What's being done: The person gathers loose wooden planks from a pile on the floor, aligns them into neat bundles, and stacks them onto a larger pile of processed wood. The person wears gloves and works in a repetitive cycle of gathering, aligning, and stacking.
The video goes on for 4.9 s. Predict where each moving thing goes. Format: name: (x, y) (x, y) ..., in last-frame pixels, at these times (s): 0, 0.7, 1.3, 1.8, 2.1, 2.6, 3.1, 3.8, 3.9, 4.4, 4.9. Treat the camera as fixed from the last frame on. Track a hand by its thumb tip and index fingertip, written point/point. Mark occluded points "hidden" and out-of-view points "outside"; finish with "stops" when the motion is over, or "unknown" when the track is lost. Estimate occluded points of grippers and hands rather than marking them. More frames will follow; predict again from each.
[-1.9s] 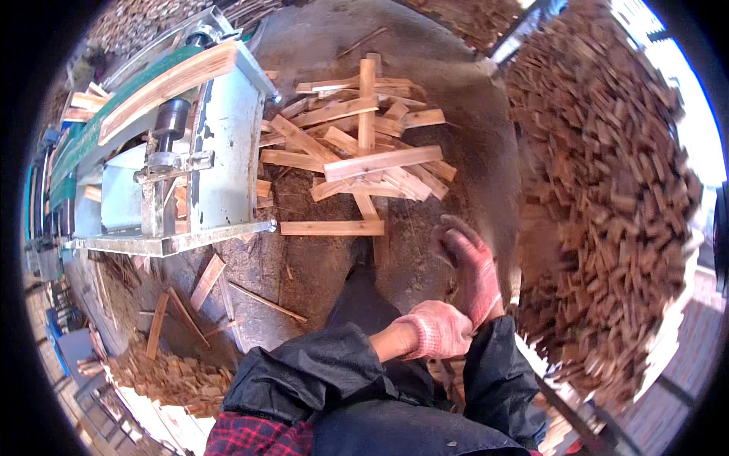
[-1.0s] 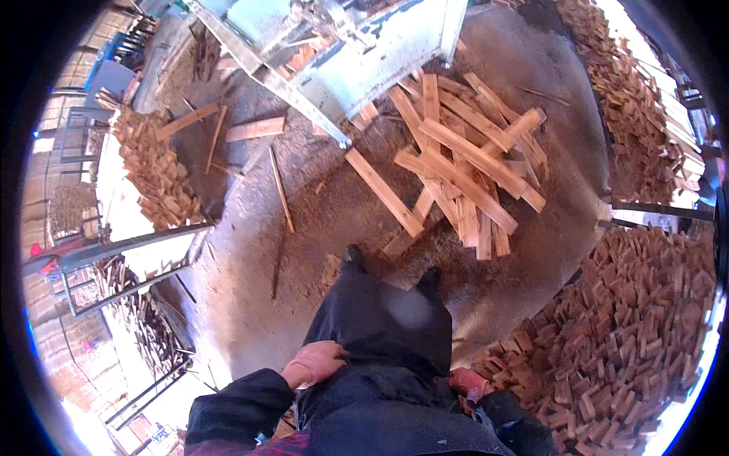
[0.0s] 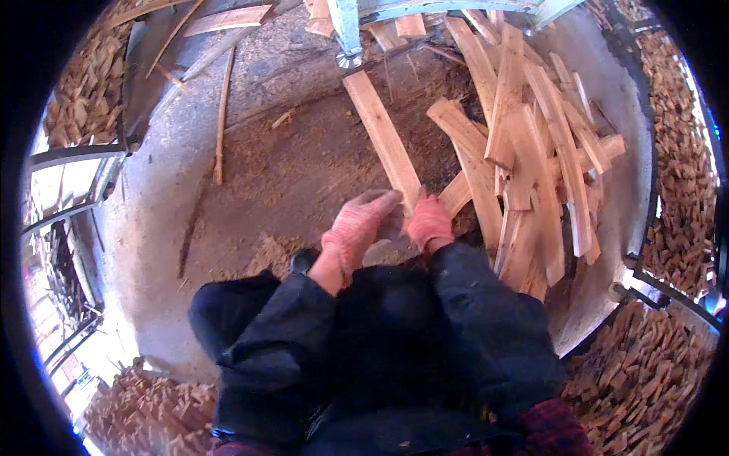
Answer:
bundle of wooden planks: (385, 142) (377, 204) (381, 208) (384, 197) (377, 199) (383, 192) (391, 201) (388, 202) (390, 203) stops
left hand: (398, 196)/(401, 198) (384, 223)/(380, 226) (356, 208)/(386, 209) (387, 214)/(380, 217) (384, 219)/(380, 222) (384, 208)/(381, 214) (361, 202)/(380, 207) (381, 207)/(375, 210) (380, 204)/(375, 211) (378, 200)/(375, 207) (383, 195)/(367, 203)
right hand: (399, 224)/(425, 188) (529, 218)/(561, 189) (399, 203)/(429, 162) (470, 136)/(512, 119) (495, 169)/(504, 149) (478, 164)/(507, 132) (457, 236)/(496, 203) (559, 196)/(577, 177) (540, 201)/(558, 187) (513, 179)/(553, 160) (504, 226)/(531, 196)

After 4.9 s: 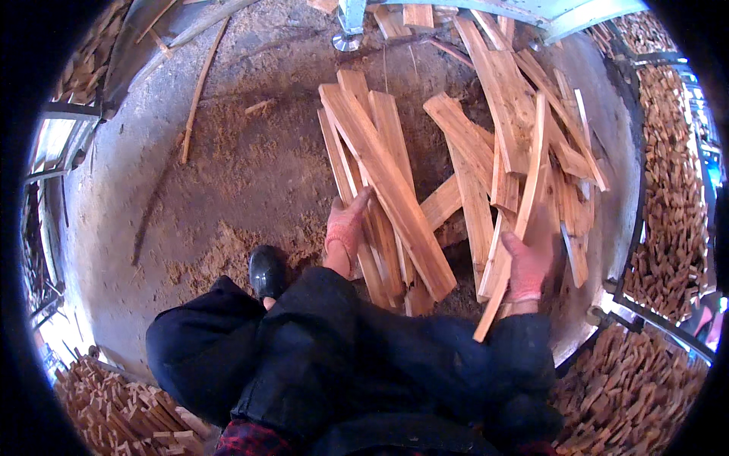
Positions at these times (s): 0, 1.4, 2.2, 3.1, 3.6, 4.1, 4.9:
bundle of wooden planks: (379, 194) (348, 199) (377, 187) (381, 184) (385, 183) (387, 185) (371, 192)
left hand: (368, 188)/(347, 198) (313, 197)/(350, 205) (350, 196)/(342, 207) (345, 192)/(355, 205) (344, 190)/(353, 205) (350, 191)/(356, 205) (337, 193)/(345, 207)
right hand: (505, 238)/(537, 207) (381, 202)/(418, 181) (504, 151)/(525, 146) (538, 204)/(569, 184) (478, 185)/(514, 160) (450, 293)/(483, 252) (450, 252)/(472, 234)

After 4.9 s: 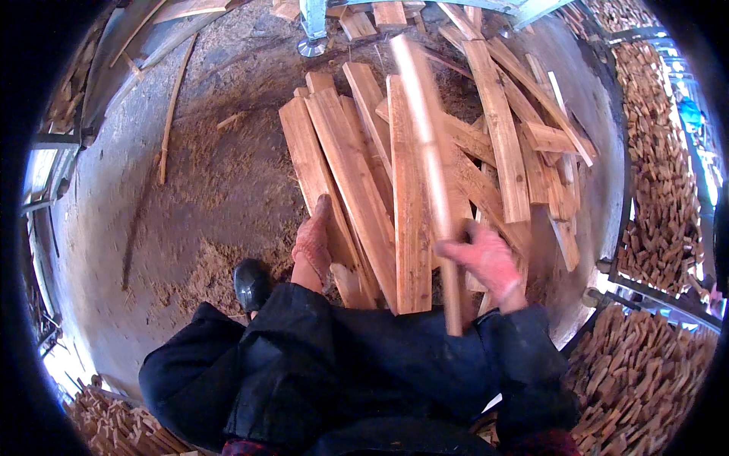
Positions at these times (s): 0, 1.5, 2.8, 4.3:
bundle of wooden planks: (359, 194) (360, 192) (378, 193) (368, 193)
left hand: (325, 196)/(335, 210) (317, 198)/(347, 206) (329, 194)/(348, 199) (322, 200)/(342, 202)
right hand: (442, 249)/(464, 230) (432, 205)/(460, 186) (444, 196)/(453, 188) (445, 198)/(478, 173)

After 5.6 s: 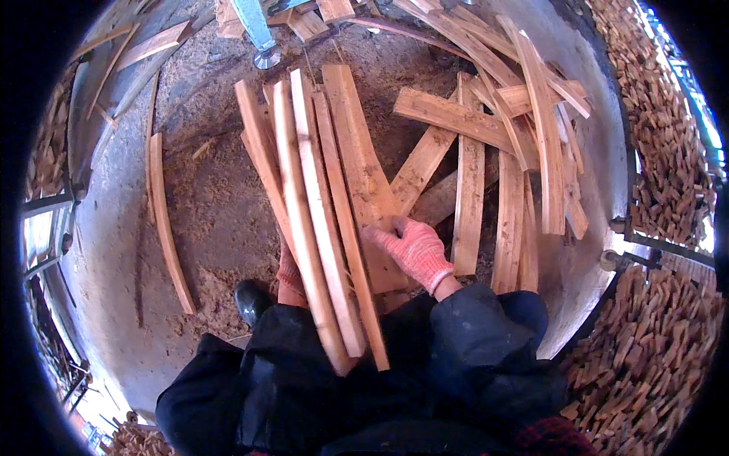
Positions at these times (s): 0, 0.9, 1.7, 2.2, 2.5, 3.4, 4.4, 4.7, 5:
bundle of wooden planks: (330, 217) (317, 219) (331, 220) (345, 211) (349, 202) (327, 203) (618, 301) hidden hidden
left hand: (283, 227)/(317, 218) (268, 236)/(300, 223) (263, 240)/(300, 226) (283, 218)/(317, 214) (300, 213)/(312, 217) (289, 221)/(318, 220) (531, 398)/(524, 300) unknown
right hand: (370, 231)/(392, 230) (354, 173)/(372, 167) (426, 169)/(459, 145) (438, 194)/(458, 178) (434, 180)/(453, 178) (389, 171)/(371, 180) (669, 339)/(630, 267) unknown

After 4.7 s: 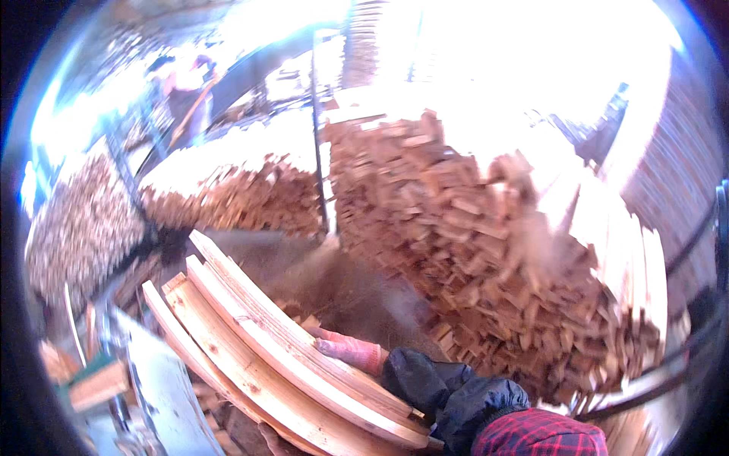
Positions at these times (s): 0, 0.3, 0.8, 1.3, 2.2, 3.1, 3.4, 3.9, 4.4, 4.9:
bundle of wooden planks: (273, 353) (305, 349) (650, 306) (649, 257) (646, 258) hidden hidden hidden hidden hidden
bundle of wooden planks: hidden hidden hidden hidden hidden hidden (269, 388) (269, 388) (263, 392) (302, 430)
left hand: (255, 428)/(260, 403) (216, 411)/(243, 383) (619, 271)/(609, 263) (653, 247)/(625, 219) (615, 321)/(637, 272) (610, 268)/(594, 250) (486, 363)/(467, 373) (355, 398)/(363, 406) (325, 421)/(332, 422) (302, 418)/(303, 412)
right hand: (320, 344)/(291, 331) (389, 392)/(339, 337) (695, 298)/(659, 276) (666, 252)/(664, 248) (669, 256)/(665, 251) (642, 262)/(649, 243) (538, 296)/(543, 265) (335, 369)/(318, 348) (302, 379)/(280, 363) (312, 405)/(294, 391)

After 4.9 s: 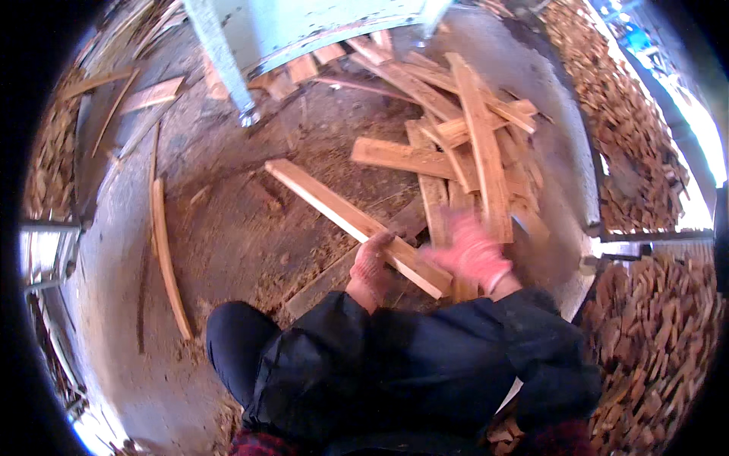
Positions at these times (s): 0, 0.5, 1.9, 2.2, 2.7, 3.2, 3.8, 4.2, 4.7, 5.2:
bundle of wooden planks: (358, 226) (329, 242) (337, 243) (334, 243) (334, 242) (329, 238) (331, 226) (341, 224) (333, 230) (342, 226)
wooden plank: hidden hidden (368, 184) (368, 184) (368, 184) (368, 182) (353, 231) (374, 223) (359, 209) (354, 223)
wooden plank: (433, 199) (433, 199) (470, 239) (431, 209) (431, 209) (431, 209) (431, 209) (432, 205) (389, 223) (379, 226)
left hand: (391, 228)/(398, 229) (344, 255)/(363, 260) (372, 269)/(364, 276) (368, 268)/(365, 279) (352, 260)/(343, 264) (335, 252)/(324, 252) (325, 223)/(316, 217) (318, 223)/(319, 224) (316, 229)/(322, 226) (310, 234)/(322, 232)
right hand: (432, 255)/(449, 213) (467, 238)/(488, 206) (478, 236)/(471, 236) (514, 308)/(520, 292) (445, 265)/(460, 232) (378, 214)/(394, 195) (366, 276)/(377, 241) (425, 243)/(455, 212) (409, 296)/(429, 256) (443, 199)/(468, 160)

